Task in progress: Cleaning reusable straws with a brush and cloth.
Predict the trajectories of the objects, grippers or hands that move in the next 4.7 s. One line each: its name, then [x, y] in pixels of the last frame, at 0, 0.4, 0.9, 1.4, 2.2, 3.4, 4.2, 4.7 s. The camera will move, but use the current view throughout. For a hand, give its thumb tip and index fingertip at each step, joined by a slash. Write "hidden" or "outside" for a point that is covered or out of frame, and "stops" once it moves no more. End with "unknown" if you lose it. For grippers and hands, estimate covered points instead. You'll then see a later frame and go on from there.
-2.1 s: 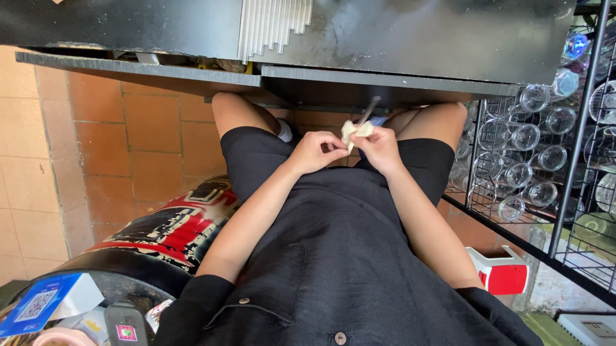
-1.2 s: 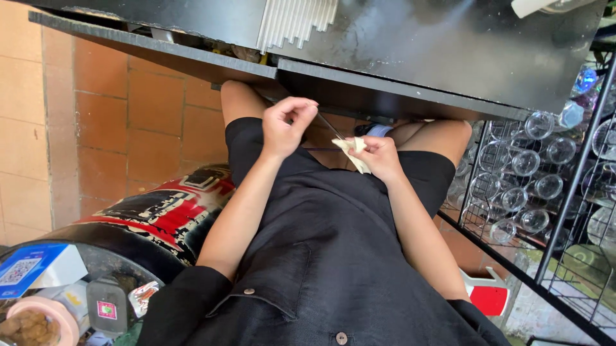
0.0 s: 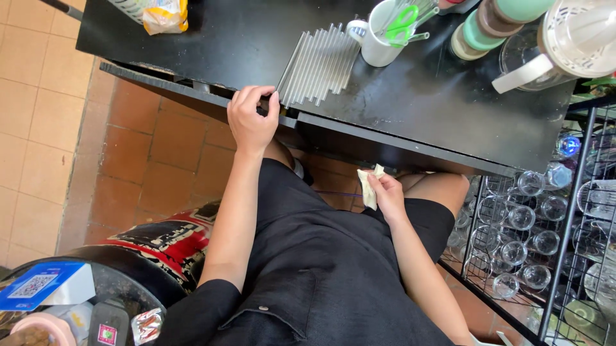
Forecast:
crumpled white cloth: [369, 185] [373, 180] [375, 177] [386, 168] [356, 180] [371, 171] [400, 163] [390, 163]
clear glass straw: hidden hidden [380, 37] [384, 174] [373, 174] [380, 167] [378, 171] [375, 172]
left hand: [276, 94]/[273, 91] [380, 58]/[381, 39] [352, 36]/[352, 29] [357, 180]/[350, 180] [352, 187]/[358, 187] [351, 181]/[360, 184] stops
right hand: [371, 176]/[366, 177] [378, 173]/[372, 168] [379, 173]/[373, 165] [400, 174]/[391, 161] [367, 177]/[356, 172] [369, 176]/[366, 172] [392, 171]/[390, 170] [384, 172]/[382, 171]

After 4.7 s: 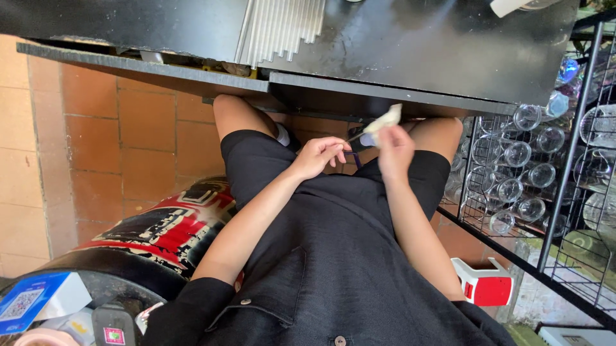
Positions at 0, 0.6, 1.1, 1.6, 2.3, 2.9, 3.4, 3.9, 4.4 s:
crumpled white cloth: [383, 121] [382, 124] [367, 132] [353, 139] [362, 136] [358, 139] [355, 144] [398, 120] [389, 127]
right hand: [377, 132]/[375, 131] [377, 133]/[374, 129] [366, 138]/[362, 131] [356, 143]/[351, 135] [364, 141]/[359, 131] [360, 140]/[356, 132] [356, 148]/[351, 135] [388, 124]/[390, 116] [389, 127]/[387, 117]

